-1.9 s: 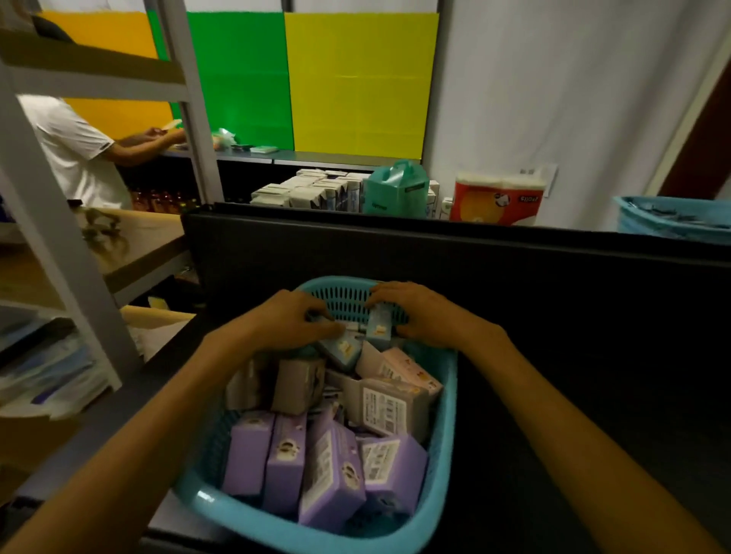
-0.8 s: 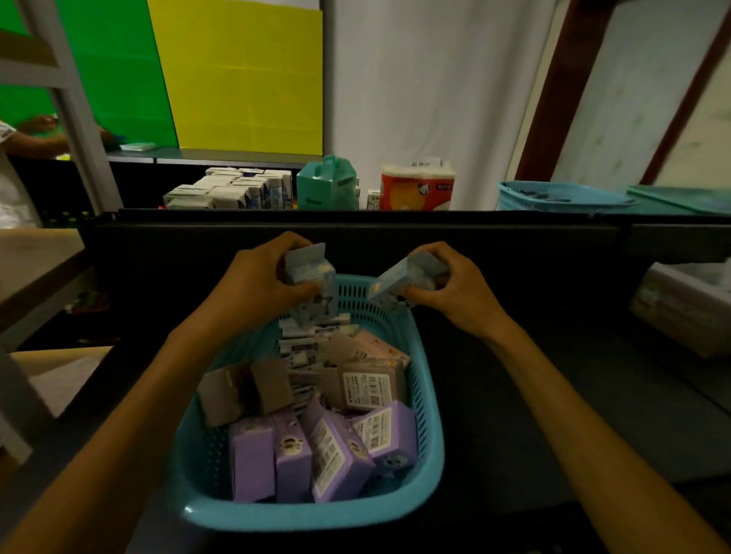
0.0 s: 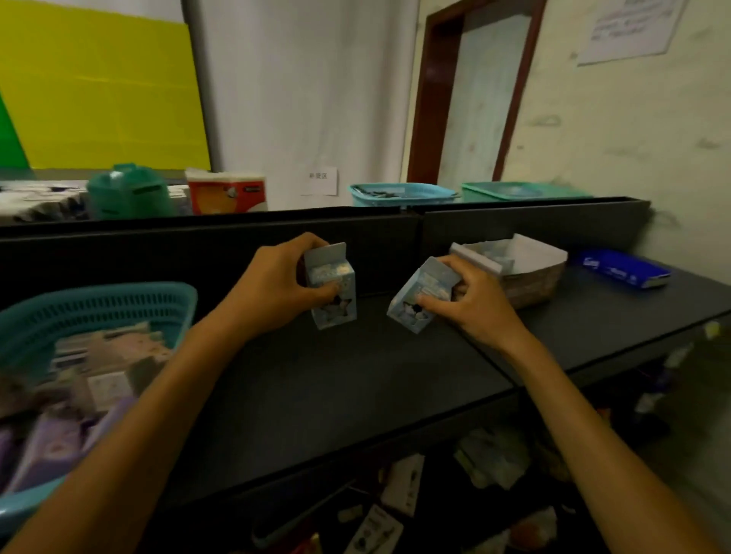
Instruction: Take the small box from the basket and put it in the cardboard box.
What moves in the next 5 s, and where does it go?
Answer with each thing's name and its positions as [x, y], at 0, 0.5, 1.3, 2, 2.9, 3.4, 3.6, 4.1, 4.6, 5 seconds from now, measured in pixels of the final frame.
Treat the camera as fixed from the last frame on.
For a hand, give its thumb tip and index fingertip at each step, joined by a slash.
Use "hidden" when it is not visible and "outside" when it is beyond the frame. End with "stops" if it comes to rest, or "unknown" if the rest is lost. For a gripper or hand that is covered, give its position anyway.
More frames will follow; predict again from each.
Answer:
small light blue box: [331, 288] [505, 295] [535, 229] [530, 254] stops
small light blue box: [421, 296] [580, 316] [586, 235] [567, 230] [564, 238] [550, 252] [544, 256] [548, 256] [551, 259] [554, 261]
left hand: [338, 288]/[334, 248] [501, 293]/[498, 256] [530, 231]/[527, 209] [523, 255]/[517, 238] [513, 257]/[497, 235] [506, 255]/[492, 232] [507, 254]/[491, 232] [505, 253]/[491, 230] [497, 263]/[476, 236] [452, 302]/[424, 273]
right hand: [420, 297]/[425, 267] [571, 320]/[579, 297] [581, 240]/[585, 221] [554, 234]/[548, 220] [545, 244]/[536, 229] [536, 261]/[523, 248] [531, 267]/[517, 254] [531, 265]/[517, 253] [514, 258]/[497, 240] [474, 280]/[453, 258]

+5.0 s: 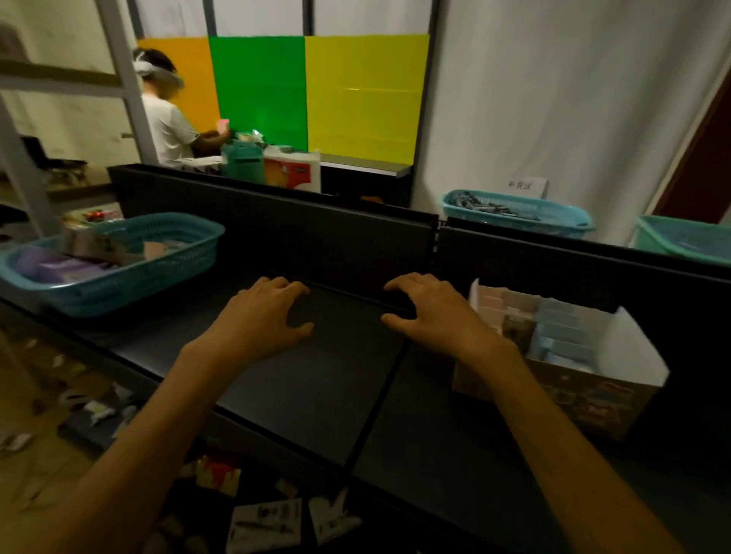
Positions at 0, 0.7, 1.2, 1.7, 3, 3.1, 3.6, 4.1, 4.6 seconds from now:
small brown box: hidden [82, 246] [82, 246] [98, 245] [79, 199] [77, 196] [109, 206] [193, 264] [311, 319]
small pink box: hidden [132, 248] [132, 248] [148, 250] [133, 232] [135, 236] [171, 266] [277, 366] [411, 466]
left hand: [318, 320]/[313, 276] [37, 297]/[47, 257] [56, 249]/[60, 220] [104, 245]/[106, 229] [85, 211]/[92, 198] [85, 209]/[90, 195] [118, 221]/[132, 204] [206, 268]/[230, 244] [324, 316]/[343, 297]
right hand: [382, 315]/[381, 280] [132, 290]/[146, 258] [126, 245]/[136, 227] [133, 243]/[149, 237] [114, 215]/[149, 209] [119, 218]/[148, 216] [166, 237]/[196, 237] [266, 339]/[302, 337] [406, 450]/[444, 433]

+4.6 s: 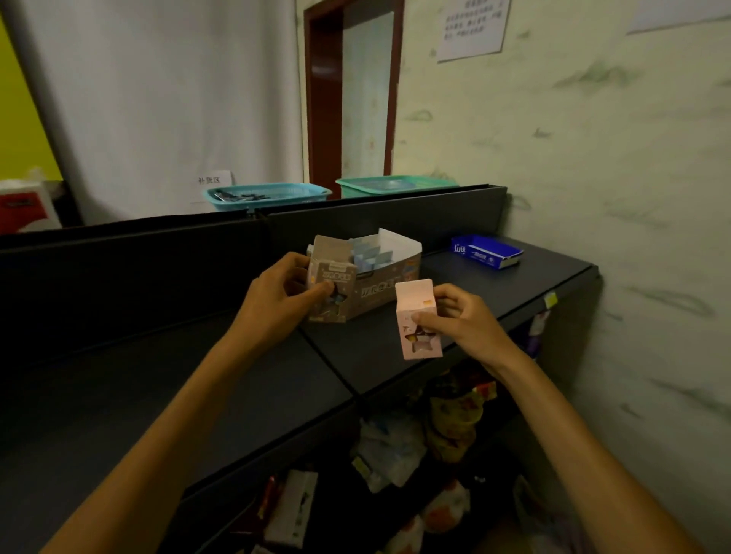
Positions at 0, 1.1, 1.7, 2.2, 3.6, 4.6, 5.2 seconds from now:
small brown box: [331, 283] [362, 205] [364, 206] [336, 212] [364, 221] [361, 232] [358, 246]
small pink box: [418, 322] [406, 216] [389, 215] [363, 251] [347, 273] stops
left hand: [327, 281]/[323, 265] [355, 203]/[345, 186] [355, 207]/[342, 189] [325, 214]/[310, 193] [358, 225]/[346, 202] [354, 241]/[352, 214] [353, 255]/[352, 230]
right hand: [415, 315]/[419, 297] [408, 212]/[410, 199] [390, 213]/[390, 201] [361, 248]/[352, 231] [375, 238]/[366, 227] [369, 238]/[360, 227] [368, 239]/[358, 228]

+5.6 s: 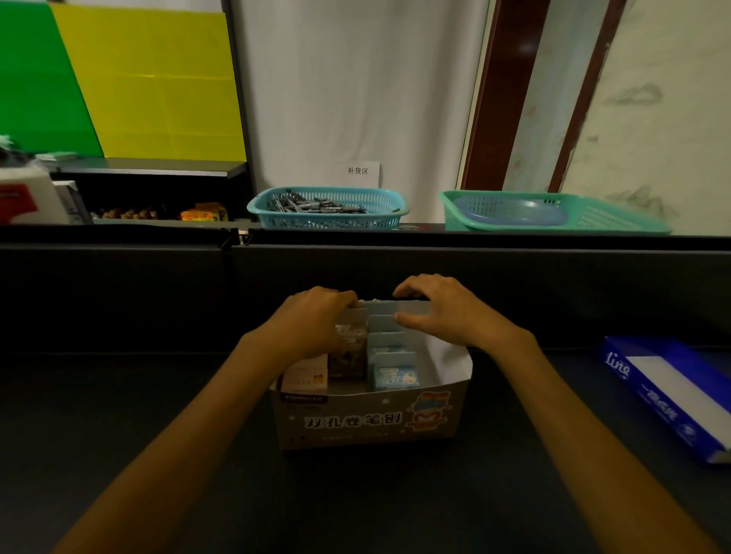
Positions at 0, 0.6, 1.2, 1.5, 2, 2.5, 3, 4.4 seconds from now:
left hand: [351, 342]/[358, 302] [350, 341]/[356, 312] [271, 342]/[260, 290] [142, 393]/[137, 325] outside outside outside outside
right hand: [393, 316]/[391, 289] [404, 321]/[401, 294] [337, 343]/[333, 304] [233, 378]/[229, 323] outside outside outside outside

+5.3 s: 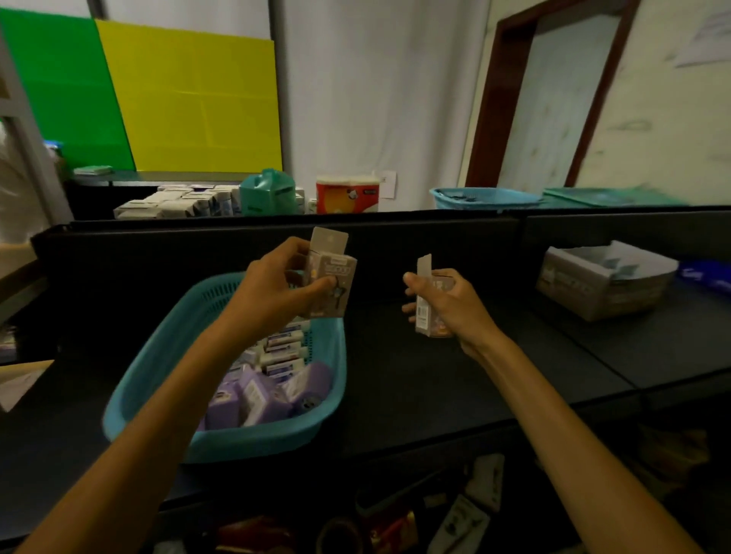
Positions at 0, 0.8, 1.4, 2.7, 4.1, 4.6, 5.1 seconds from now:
small brown box: [329, 278] [607, 301] [678, 281] [613, 242] [613, 271] [613, 262] [614, 253]
small brown box: [433, 302] [689, 337] outside [656, 232] [645, 240] [631, 254] [619, 271]
left hand: [331, 279]/[322, 253] [611, 304]/[606, 277] [687, 276]/[673, 257] [615, 245]/[608, 225] [609, 264]/[596, 243] [602, 261]/[587, 236] [603, 256]/[586, 233]
right hand: [409, 280]/[419, 273] [678, 325]/[683, 313] outside [666, 225]/[660, 220] [651, 238]/[641, 227] [638, 257]/[625, 240] [624, 275]/[617, 262]

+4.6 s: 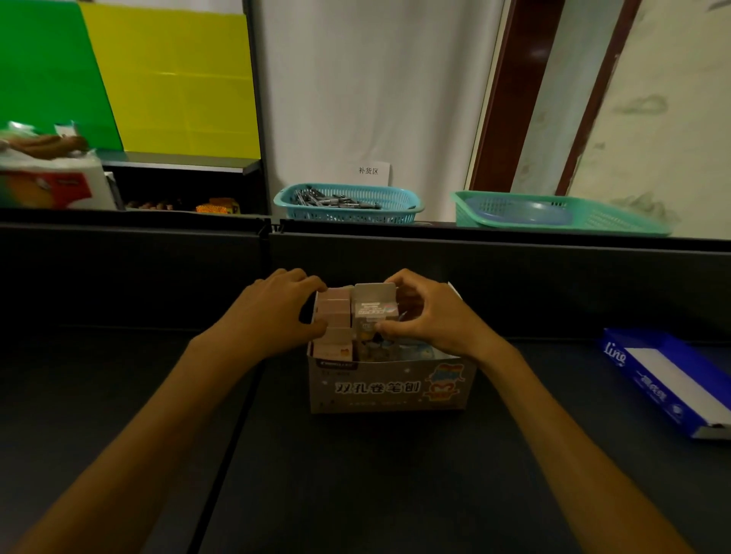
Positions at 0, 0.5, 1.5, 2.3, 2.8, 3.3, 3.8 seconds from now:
small brown box: [375, 316] [373, 339] hidden hidden hidden hidden hidden
left hand: [331, 320]/[332, 275] [324, 314]/[320, 270] [226, 356]/[221, 304] outside outside outside outside
right hand: [375, 325]/[379, 291] [369, 350]/[373, 324] [286, 336]/[280, 299] outside outside outside outside

